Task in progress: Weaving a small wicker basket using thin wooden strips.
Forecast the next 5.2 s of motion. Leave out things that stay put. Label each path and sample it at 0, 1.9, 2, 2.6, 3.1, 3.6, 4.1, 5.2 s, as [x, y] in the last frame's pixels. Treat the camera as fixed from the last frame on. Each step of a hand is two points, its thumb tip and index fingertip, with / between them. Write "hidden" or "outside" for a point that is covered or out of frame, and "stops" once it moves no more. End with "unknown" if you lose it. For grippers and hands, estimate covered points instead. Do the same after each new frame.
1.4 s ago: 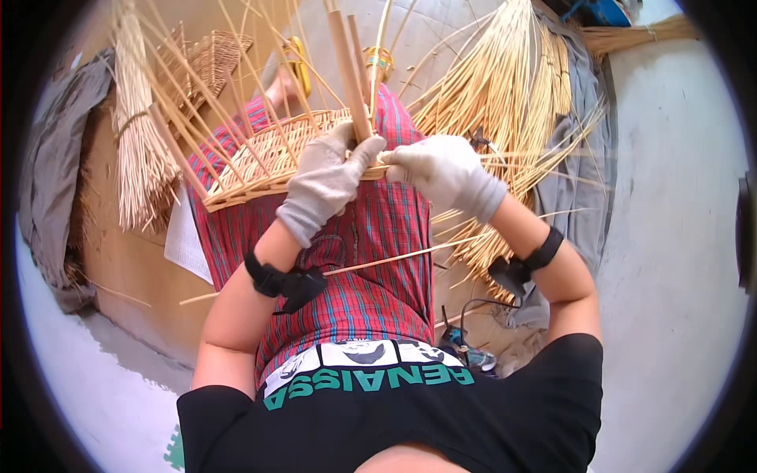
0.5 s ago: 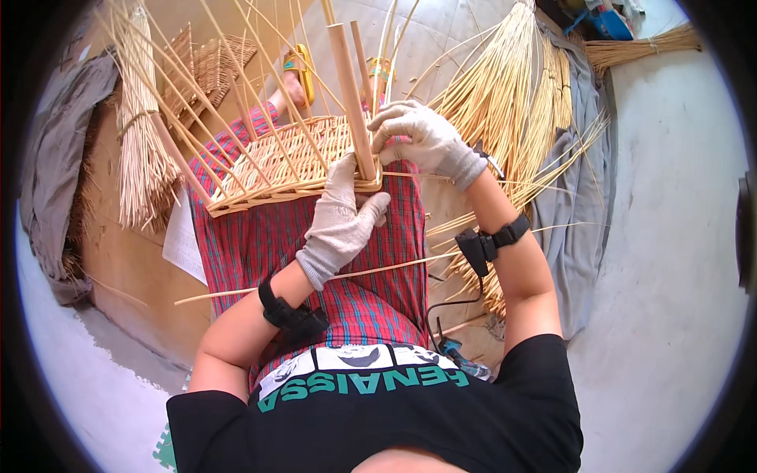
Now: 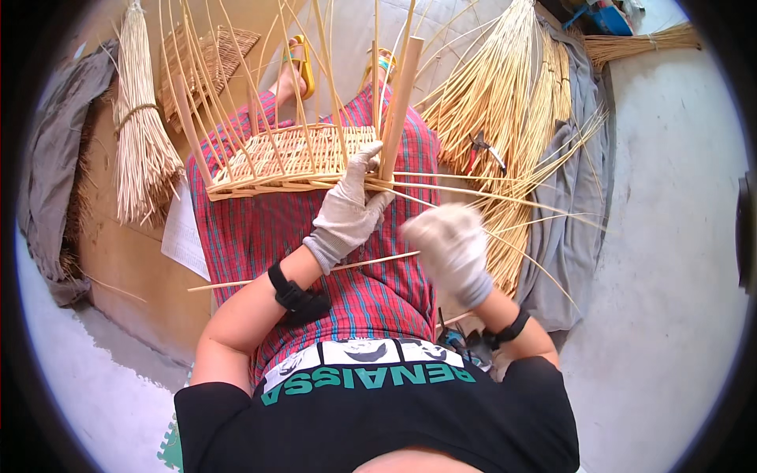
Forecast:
partly woven wicker basket: [296, 158] [305, 158] [307, 156] [316, 151] [321, 151] [313, 155] [332, 191] [357, 157]
left hand: [386, 194]/[375, 145] [412, 158]/[395, 156] [412, 157]/[395, 158] [396, 194]/[396, 174] [395, 194]/[392, 174] [406, 203]/[386, 166] [353, 215]/[342, 193] [305, 152]/[303, 140]
right hand: [410, 238]/[411, 227] [419, 203]/[408, 187] [417, 203]/[407, 186] [411, 196]/[422, 180] [416, 179]/[429, 133] [396, 167]/[388, 100] [401, 179]/[416, 156] unknown

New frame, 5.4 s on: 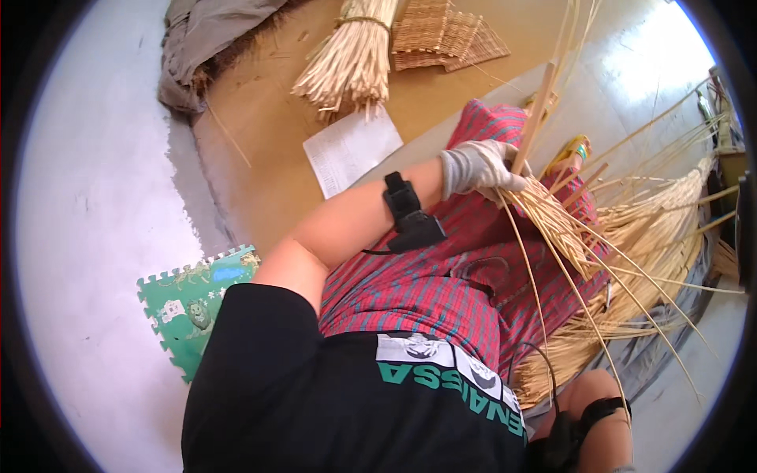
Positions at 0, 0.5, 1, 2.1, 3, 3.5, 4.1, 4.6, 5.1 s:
partly woven wicker basket: [556, 225] [556, 226] [554, 229] [545, 210] [548, 215] [536, 203] [538, 210] [543, 207] [531, 202]
left hand: [528, 188]/[527, 177] [527, 185]/[525, 174] [526, 193]/[525, 179] [508, 199]/[513, 191] [509, 194]/[508, 189] [504, 196]/[498, 181] [515, 199]/[492, 188] [516, 193]/[495, 185] [514, 192]/[491, 177]

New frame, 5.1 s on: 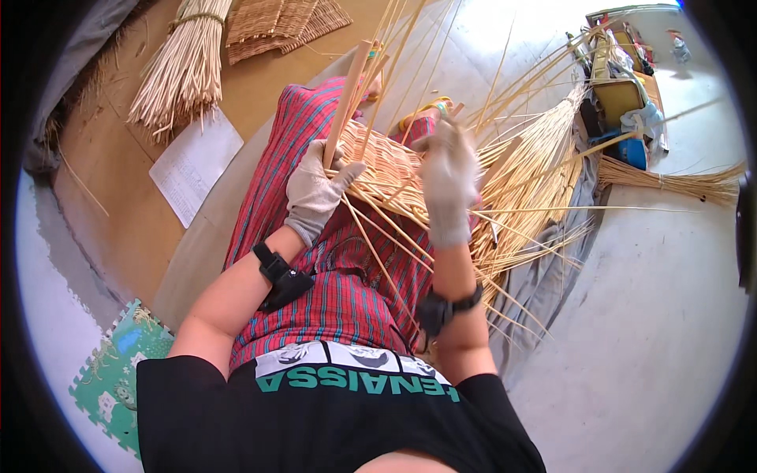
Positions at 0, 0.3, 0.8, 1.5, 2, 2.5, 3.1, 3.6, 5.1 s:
partly woven wicker basket: [384, 173] [383, 168] [381, 162] [394, 170] [389, 169] [387, 169] [389, 167] [387, 147] [372, 155]
left hand: [363, 168]/[336, 158] [362, 175]/[329, 131] [381, 202]/[397, 191] [379, 194]/[384, 187] [384, 201]/[401, 184] [407, 215]/[422, 203] [394, 196]/[425, 169] [407, 159]/[432, 133] [456, 161]/[433, 164]
right hand: [437, 131]/[434, 120] [401, 78]/[393, 92] [419, 91]/[413, 89] [513, 207]/[541, 173] [424, 90]/[415, 94] [446, 100]/[436, 102] [459, 132]/[500, 101] [442, 180]/[458, 163] [444, 189]/[447, 187]

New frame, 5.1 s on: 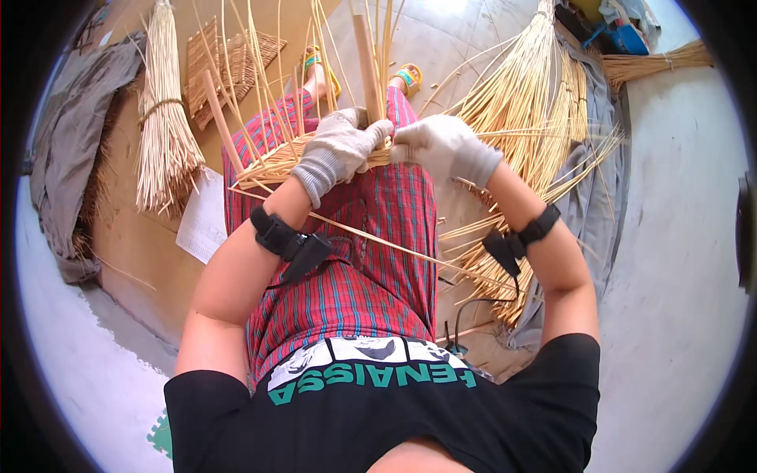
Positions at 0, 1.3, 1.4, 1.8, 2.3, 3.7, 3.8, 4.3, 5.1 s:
partly woven wicker basket: [310, 156] [341, 193] [349, 179] [349, 161] [353, 161] [357, 159] stops
left hand: [390, 122]/[377, 136] [313, 239]/[307, 214] [311, 224]/[304, 202] [290, 181]/[286, 168] [295, 181]/[293, 169] [315, 188]/[291, 177] [313, 186]/[290, 177] [307, 179]/[285, 172] [293, 168]/[271, 161]
right hand: [398, 156]/[404, 151] [425, 205]/[428, 192] [428, 205]/[430, 195] [353, 236]/[346, 206] [321, 193]/[338, 143] [311, 226]/[316, 205] [310, 241]/[316, 221] [361, 175]/[387, 183] [349, 177]/[348, 155]

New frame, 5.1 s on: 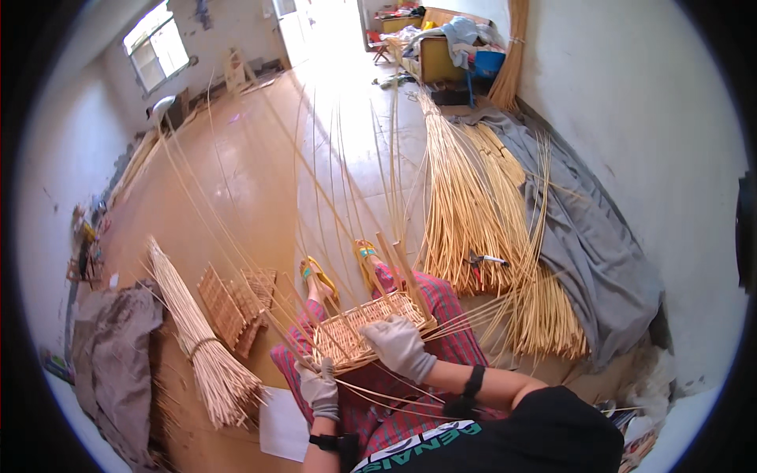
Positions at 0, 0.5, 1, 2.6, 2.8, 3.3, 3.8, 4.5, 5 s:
partly woven wicker basket: [367, 329] [364, 327] [361, 338] [354, 339] [354, 334] [359, 327] [357, 333] stops
left hand: [328, 359]/[310, 361] [338, 352]/[316, 352] [336, 357]/[319, 361] [360, 353]/[354, 331] [367, 351]/[363, 328] [360, 344]/[359, 325] [360, 349]/[362, 336] [373, 350]/[365, 329] [380, 344]/[382, 328]
right hand: [363, 344]/[354, 331] [343, 342]/[348, 341] [367, 361]/[349, 344] [390, 339]/[382, 313] [384, 347]/[382, 319] [377, 339]/[383, 321] [366, 302]/[368, 282] [419, 303]/[406, 279] [350, 294]/[341, 254]

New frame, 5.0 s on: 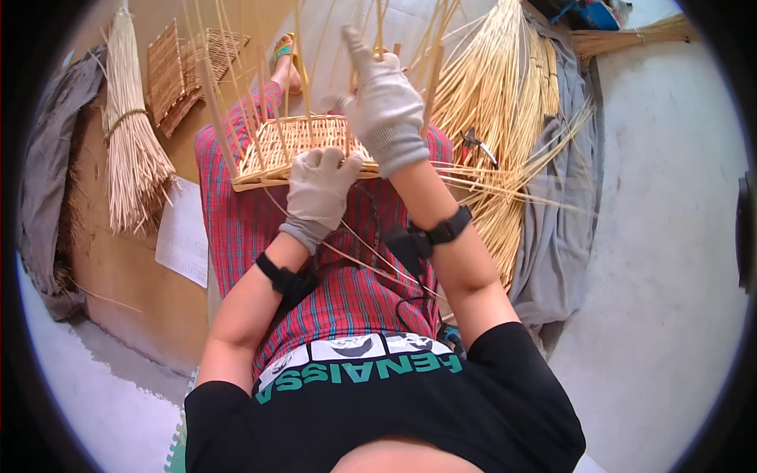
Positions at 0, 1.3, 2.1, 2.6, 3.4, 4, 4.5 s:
partly woven wicker basket: [317, 150] [310, 147] [321, 146] [299, 140] [313, 130] [311, 131] [337, 143]
left hand: [345, 175]/[359, 157] [368, 173]/[379, 154] [369, 171]/[385, 139] [362, 152]/[368, 129] [415, 139]/[392, 108] [407, 135]/[402, 125] [184, 208]/[184, 206]
right hand: [345, 94]/[369, 37] [379, 124]/[376, 124] [411, 150]/[439, 99] [395, 159]/[400, 126] [412, 26]/[385, 47] [421, 84]/[428, 65] [420, 167]/[422, 138]

